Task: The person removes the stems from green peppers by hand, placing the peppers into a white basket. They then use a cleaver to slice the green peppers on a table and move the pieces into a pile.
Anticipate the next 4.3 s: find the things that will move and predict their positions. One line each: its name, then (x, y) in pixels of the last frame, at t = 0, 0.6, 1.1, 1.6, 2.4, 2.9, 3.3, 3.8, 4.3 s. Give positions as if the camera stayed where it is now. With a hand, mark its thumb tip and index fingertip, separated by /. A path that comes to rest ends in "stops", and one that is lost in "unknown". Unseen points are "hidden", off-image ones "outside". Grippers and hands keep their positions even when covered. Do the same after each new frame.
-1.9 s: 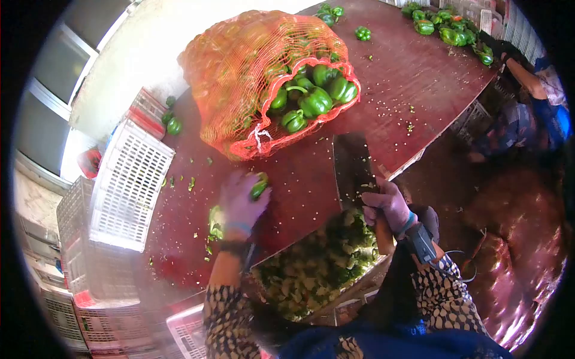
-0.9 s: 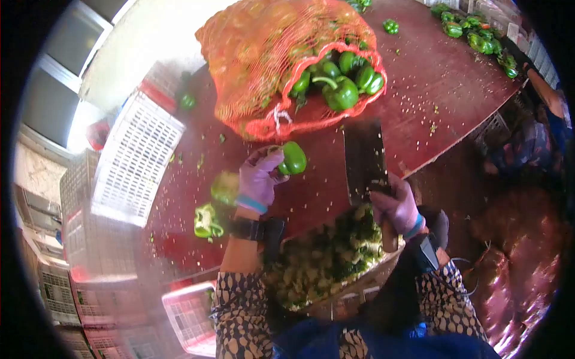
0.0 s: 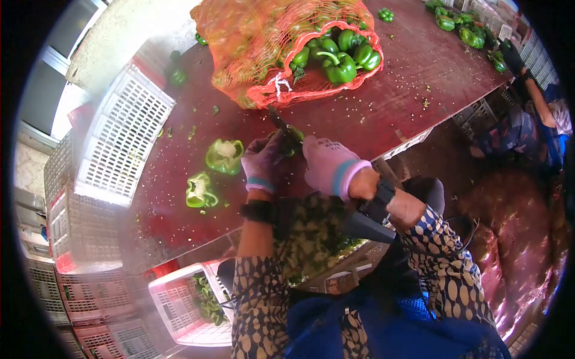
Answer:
cleaver with wooden handle: (287, 128) (352, 115) (379, 120) (373, 117) (370, 118) (370, 119) (358, 129) (283, 156) (259, 142)
green bell pepper: (287, 141) (306, 128) (205, 156) (210, 152) stops
green bell pepper: hidden hidden hidden hidden (246, 62) (279, 72) (273, 154) (266, 155) (265, 154)
left hand: (277, 135)/(273, 138) (318, 128)/(313, 108) (257, 128)/(251, 121) (274, 78)/(267, 76) (260, 67)/(243, 62) (284, 85)/(271, 62) (281, 166)/(263, 150) (271, 167)/(261, 152) (274, 167)/(261, 153)
right hand: (309, 167)/(312, 158) (366, 135)/(359, 129) (385, 143)/(381, 140) (382, 141)/(376, 138) (380, 144)/(376, 141) (379, 142)/(375, 139) (371, 168)/(366, 154) (315, 190)/(317, 179) (282, 174)/(286, 171)

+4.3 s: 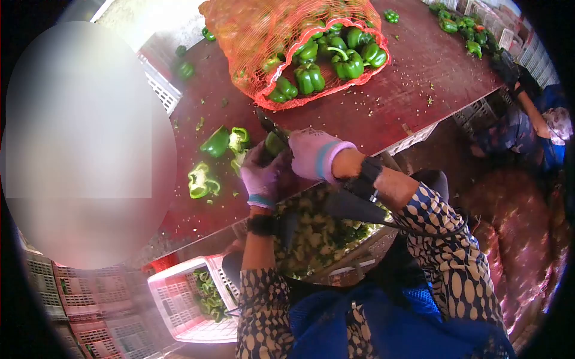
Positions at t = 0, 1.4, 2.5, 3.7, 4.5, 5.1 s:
cleaver with wooden handle: (273, 128) (360, 116) (358, 117) (267, 140) (369, 119) (362, 115)
green bell pepper: (276, 144) (226, 120) (225, 120) (225, 120) hidden hidden
green bell pepper: (283, 90) (283, 90) (277, 151) (269, 151) (231, 119) hidden
green bell pepper: (309, 78) (309, 78) (309, 78) (309, 78) (309, 78) (307, 64)
left hand: (286, 155)/(273, 141) (247, 138)/(234, 124) (287, 164)/(261, 142) (278, 168)/(262, 147) (250, 140)/(251, 133) (303, 84)/(310, 70)
right hand: (296, 160)/(298, 158) (368, 137)/(366, 135) (366, 143)/(362, 138) (286, 167)/(290, 163) (377, 143)/(372, 139) (375, 140)/(371, 139)

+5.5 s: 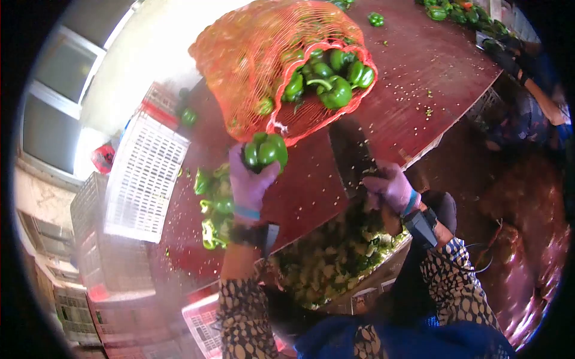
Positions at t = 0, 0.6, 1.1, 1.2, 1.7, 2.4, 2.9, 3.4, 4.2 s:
cleaver with wooden handle: (352, 157) (281, 192) (261, 197) (257, 197) (245, 189) (286, 186) (365, 156) (377, 144) (349, 167)
green bell pepper: (266, 153) (262, 199) (258, 200) (258, 201) (256, 199) (233, 198) hidden hidden hidden
green bell pepper with long stem: (334, 92) (334, 92) (334, 92) (334, 92) (334, 92) (334, 92) (334, 92) (333, 80) (275, 195)
left hand: (277, 165)/(251, 145) (270, 210)/(248, 192) (262, 207)/(246, 194) (266, 207)/(249, 193) (264, 209)/(247, 194) (246, 189)/(227, 181) (251, 189)/(251, 176) (334, 94)/(340, 77) (276, 210)/(256, 181)
right hand: (365, 180)/(363, 178) (309, 220)/(313, 211) (291, 223)/(292, 213) (286, 223)/(288, 213) (267, 217)/(273, 211) (309, 203)/(302, 200) (377, 180)/(377, 178) (384, 171)/(381, 168) (356, 195)/(352, 188)

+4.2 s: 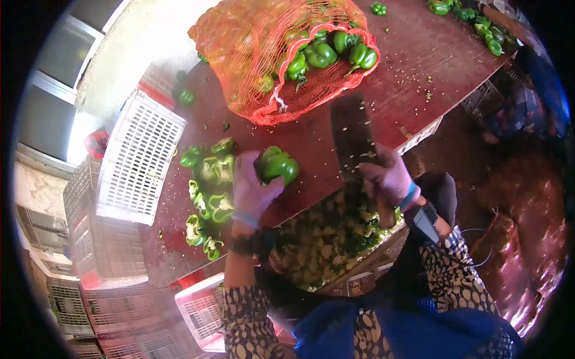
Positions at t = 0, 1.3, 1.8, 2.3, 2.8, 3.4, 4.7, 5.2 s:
cleaver with wooden handle: (354, 137) (257, 168) (249, 162) (279, 166) (357, 116) (349, 111) (300, 151) (274, 142)
green bell pepper with long stem: (277, 167) (261, 178) (252, 177) (237, 188) (220, 147) hidden hidden hidden
green bell pepper: (296, 66) (296, 66) (296, 66) (296, 66) (296, 66) (300, 55) (283, 156) (279, 150)
left hand: (278, 181)/(258, 151) (265, 180)/(250, 172) (261, 188)/(248, 177) (245, 185)/(228, 173) (254, 165)/(246, 150) (306, 66)/(291, 48) (281, 152)/(272, 155) (275, 149)/(271, 153)
right hand: (361, 165)/(357, 158) (284, 194)/(290, 190) (270, 191)/(270, 185) (299, 178)/(297, 180) (362, 137)/(360, 133) (358, 135)/(357, 135) (329, 186)/(333, 175) (296, 179)/(300, 175)

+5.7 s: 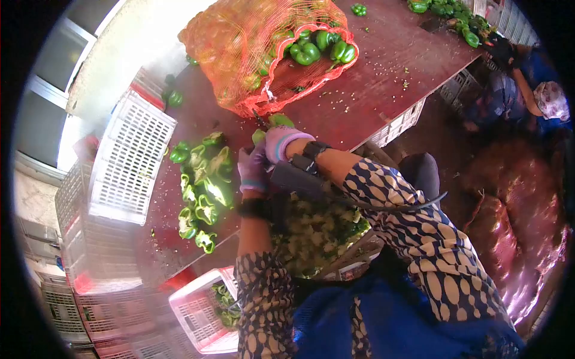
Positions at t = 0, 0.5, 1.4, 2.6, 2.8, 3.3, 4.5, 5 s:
cleaver with wooden handle: (262, 122) (292, 128) (367, 95) (370, 95) (372, 95) (382, 93) (286, 132) (271, 128)
green bell pepper: (268, 131) (250, 139) stops
green bell pepper: (343, 52) (343, 52) (343, 52) (343, 52) (343, 52) (348, 76) (295, 143) (282, 135)
left hand: (264, 139)/(261, 140) (247, 149)/(236, 140) (331, 54)/(322, 45) (282, 92)/(272, 87) (314, 80)/(299, 63) (355, 82)/(353, 62) (281, 138)/(273, 136) (274, 145)/(269, 142)
right hand: (270, 152)/(272, 151) (304, 145)/(303, 142) (368, 114)/(367, 113) (370, 113)/(369, 113) (372, 115)/(369, 114) (380, 107)/(379, 109) (316, 166)/(318, 155) (290, 155)/(290, 150)

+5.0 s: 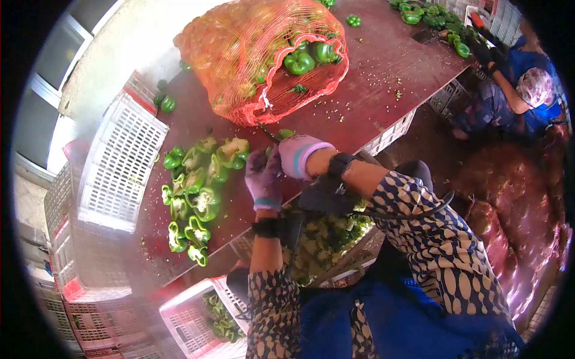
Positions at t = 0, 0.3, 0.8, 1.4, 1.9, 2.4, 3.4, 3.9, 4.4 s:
cleaver with wooden handle: (270, 136) (310, 134) (364, 99) (349, 95) (352, 95) (332, 106) (265, 133) (281, 136) (284, 131)
green bell pepper: (299, 62) (299, 62) (299, 62) (305, 61) (291, 80) (279, 146) (271, 149) (271, 162) (281, 148)
left hand: (272, 153)/(266, 150) (275, 152)/(265, 138) (281, 151)/(274, 141) (312, 67)/(302, 47) (303, 87)/(285, 64) (290, 152)/(267, 127) (284, 160)/(265, 144) (272, 172)/(264, 150) (296, 161)/(277, 138)
right hand: (289, 163)/(287, 158) (324, 142)/(321, 144) (365, 114)/(366, 114) (351, 111)/(351, 113) (353, 108)/(353, 110) (348, 139)/(349, 131) (293, 162)/(293, 158) (297, 142)/(296, 146) (308, 152)/(308, 153)

